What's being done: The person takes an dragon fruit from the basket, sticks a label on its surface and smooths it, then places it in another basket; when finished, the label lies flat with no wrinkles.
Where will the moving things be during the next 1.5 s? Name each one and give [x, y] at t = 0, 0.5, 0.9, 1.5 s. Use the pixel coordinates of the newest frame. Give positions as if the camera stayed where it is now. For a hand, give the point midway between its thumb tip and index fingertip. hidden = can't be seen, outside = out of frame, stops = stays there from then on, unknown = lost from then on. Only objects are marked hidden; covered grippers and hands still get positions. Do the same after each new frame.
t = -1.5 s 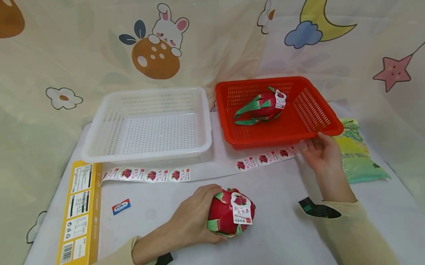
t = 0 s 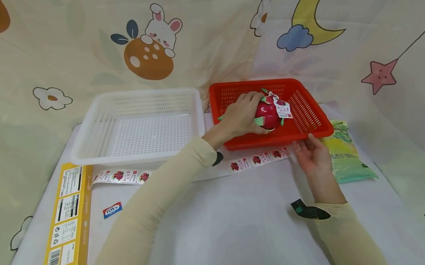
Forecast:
labeled dragon fruit: [267, 114] [266, 121] [263, 125] [264, 127]
left hand: [268, 113] [268, 119] [265, 122] [265, 124]

